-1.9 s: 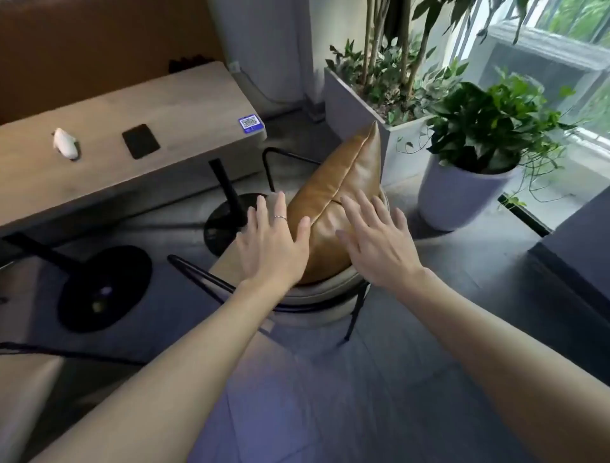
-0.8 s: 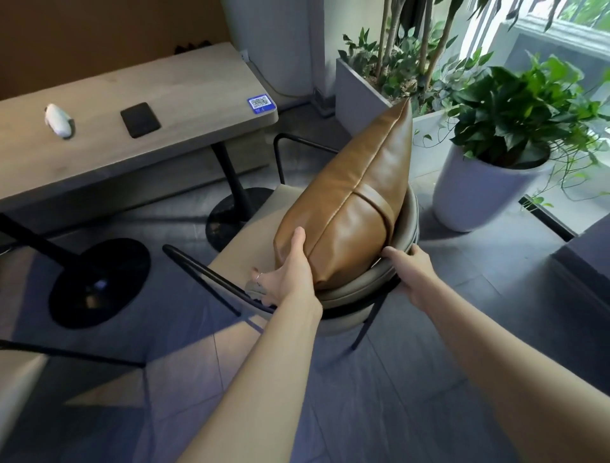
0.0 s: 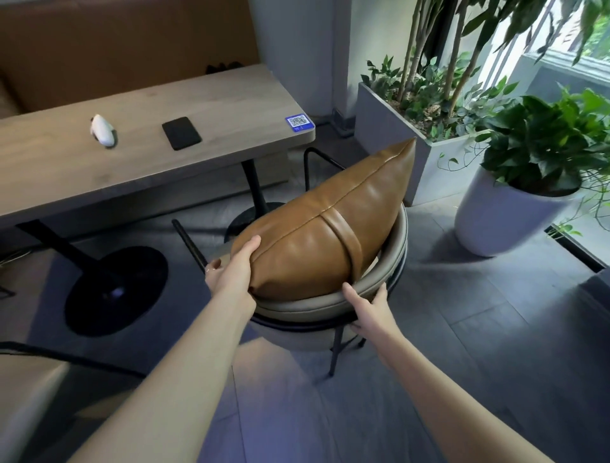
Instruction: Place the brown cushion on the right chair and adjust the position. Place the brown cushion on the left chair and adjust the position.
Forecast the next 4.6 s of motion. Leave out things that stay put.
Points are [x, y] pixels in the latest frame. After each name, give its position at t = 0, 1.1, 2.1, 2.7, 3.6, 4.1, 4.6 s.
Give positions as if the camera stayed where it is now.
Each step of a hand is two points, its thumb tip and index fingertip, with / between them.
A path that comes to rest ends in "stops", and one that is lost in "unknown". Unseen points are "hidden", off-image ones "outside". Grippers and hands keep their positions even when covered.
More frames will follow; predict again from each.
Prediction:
beige chair with black metal frame: [310, 277] [259, 266] [256, 271] [252, 288] [258, 284] [277, 258] [277, 258]
brown leather cushion: [326, 227] [252, 213] [230, 223] [227, 237] [231, 233] [275, 215] [275, 215]
left hand: [258, 231]/[222, 255] [278, 262]/[258, 197] [317, 239]/[300, 169] [328, 237]/[315, 175] [321, 235]/[311, 185] [217, 214]/[205, 189] unknown
right hand: [335, 279]/[377, 278] [291, 255]/[312, 267] [315, 235]/[335, 218] [315, 239]/[334, 225] [319, 240]/[340, 231] [277, 211]/[290, 201] unknown

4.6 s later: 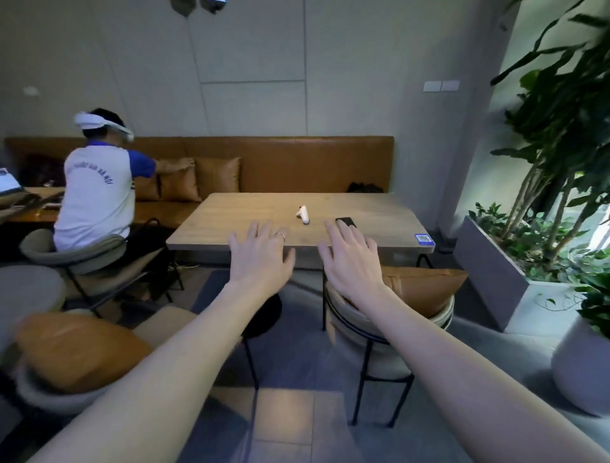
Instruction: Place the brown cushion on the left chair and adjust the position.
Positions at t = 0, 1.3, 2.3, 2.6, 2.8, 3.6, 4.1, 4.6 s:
beige chair with black metal frame: [114, 368] [114, 368] [112, 351] [120, 345] [133, 340] [180, 317] [172, 317] [164, 309]
brown leather cushion: [81, 351] [81, 351] [84, 355] [92, 351] [120, 342] [188, 303] [194, 303] [195, 301]
left hand: [285, 246]/[277, 229] [27, 304]/[10, 304] [53, 329]/[24, 357] [67, 324]/[38, 356] [90, 316]/[68, 353] [162, 299]/[149, 316] [140, 284]/[131, 304] [140, 285]/[138, 300]
right hand: [316, 240]/[323, 220] [100, 295]/[123, 289] [147, 372]/[172, 366] [155, 359]/[178, 352] [178, 340]/[207, 333] [181, 328]/[215, 331] [186, 330]/[215, 328] [141, 332]/[150, 331]

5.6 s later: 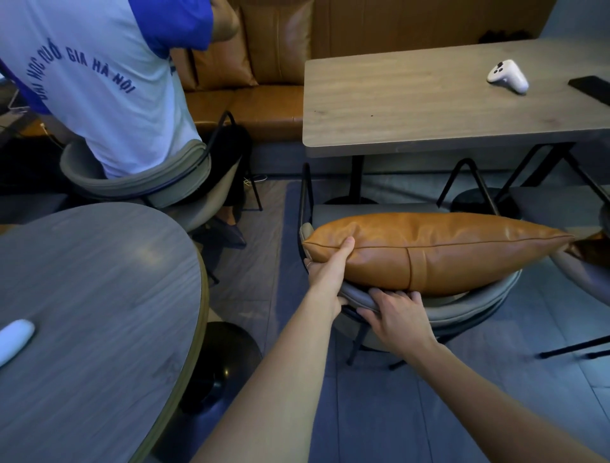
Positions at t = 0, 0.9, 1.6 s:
brown leather cushion: [434, 251] [443, 243] [441, 240]
left hand: [357, 237]/[326, 257] [370, 230]/[335, 254] [370, 230]/[345, 249]
right hand: [360, 309]/[372, 305] [379, 306]/[389, 306] [360, 317]/[368, 291]

